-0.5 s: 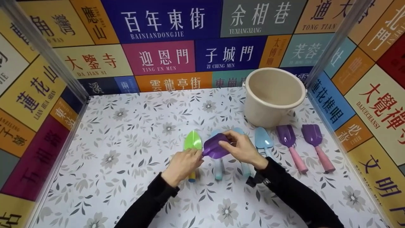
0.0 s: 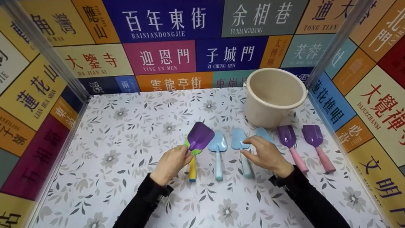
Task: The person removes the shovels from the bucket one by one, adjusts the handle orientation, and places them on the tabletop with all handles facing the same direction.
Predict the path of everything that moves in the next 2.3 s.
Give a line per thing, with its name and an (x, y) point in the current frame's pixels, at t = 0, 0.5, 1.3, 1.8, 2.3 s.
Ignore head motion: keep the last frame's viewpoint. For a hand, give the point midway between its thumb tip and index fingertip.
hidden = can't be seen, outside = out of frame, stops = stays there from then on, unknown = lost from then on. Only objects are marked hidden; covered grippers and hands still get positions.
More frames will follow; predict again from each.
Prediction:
purple shovel with pink handle: (195, 144) (175, 142) (167, 153) stops
left hand: (193, 152) (180, 151) (172, 160) (173, 160) unknown
right hand: (246, 145) (263, 145) (273, 149) (274, 149) unknown

